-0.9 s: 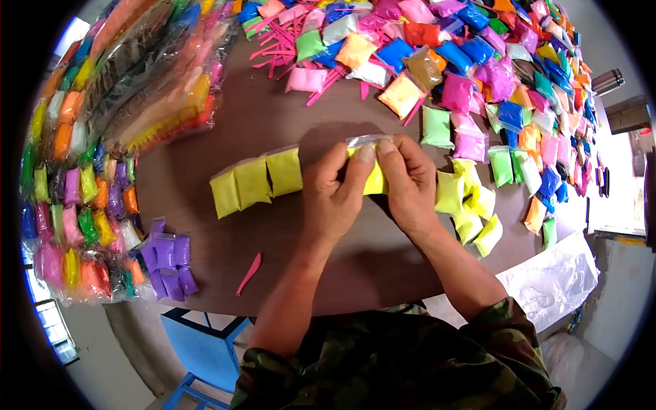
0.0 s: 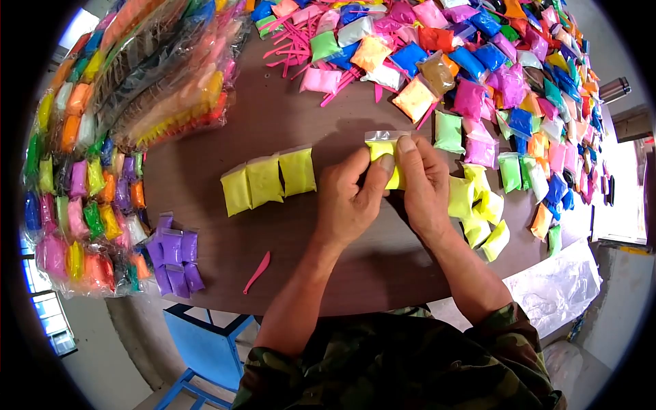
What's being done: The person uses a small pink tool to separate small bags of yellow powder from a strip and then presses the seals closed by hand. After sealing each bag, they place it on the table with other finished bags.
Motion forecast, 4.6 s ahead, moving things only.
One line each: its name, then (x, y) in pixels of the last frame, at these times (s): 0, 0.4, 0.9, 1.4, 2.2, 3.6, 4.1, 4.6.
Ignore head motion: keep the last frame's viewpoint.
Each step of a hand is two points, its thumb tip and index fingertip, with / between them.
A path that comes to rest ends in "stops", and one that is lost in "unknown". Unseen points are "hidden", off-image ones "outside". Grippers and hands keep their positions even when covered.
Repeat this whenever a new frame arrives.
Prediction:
small yellow zip bag: (387, 161) (393, 154) (400, 148) (398, 143) (387, 153) (381, 168) (385, 159) (385, 155)
left hand: (392, 160)/(381, 170) (397, 162)/(385, 180) (402, 165)/(386, 183) (393, 164)/(382, 181) (378, 152)/(375, 173) (383, 154)/(372, 168) (385, 157)/(374, 168) (388, 158)/(377, 175)
right hand: (402, 141)/(387, 153) (413, 136)/(392, 151) (422, 135)/(397, 146) (413, 134)/(396, 139) (398, 145)/(388, 153) (393, 151)/(386, 155) (396, 145)/(385, 148) (399, 140)/(386, 153)

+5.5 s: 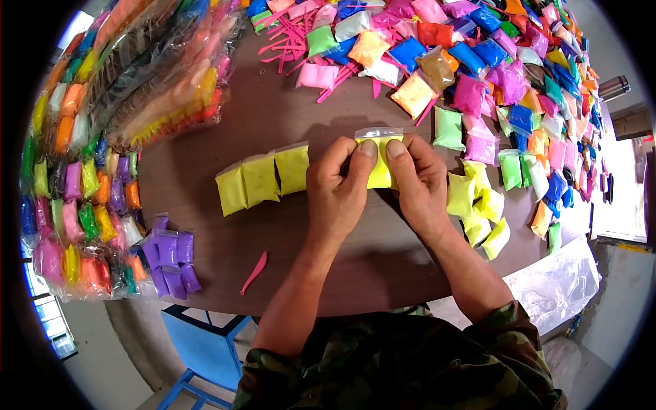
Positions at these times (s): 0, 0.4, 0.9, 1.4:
small yellow zip bag: (379, 159) (379, 162) (390, 149) (390, 145)
left hand: (370, 146)/(364, 165) (369, 143)/(366, 159) (387, 159)/(380, 168) (385, 155)/(381, 166)
right hand: (391, 146)/(382, 153) (390, 148)/(380, 156) (408, 134)/(391, 140) (405, 138)/(388, 140)

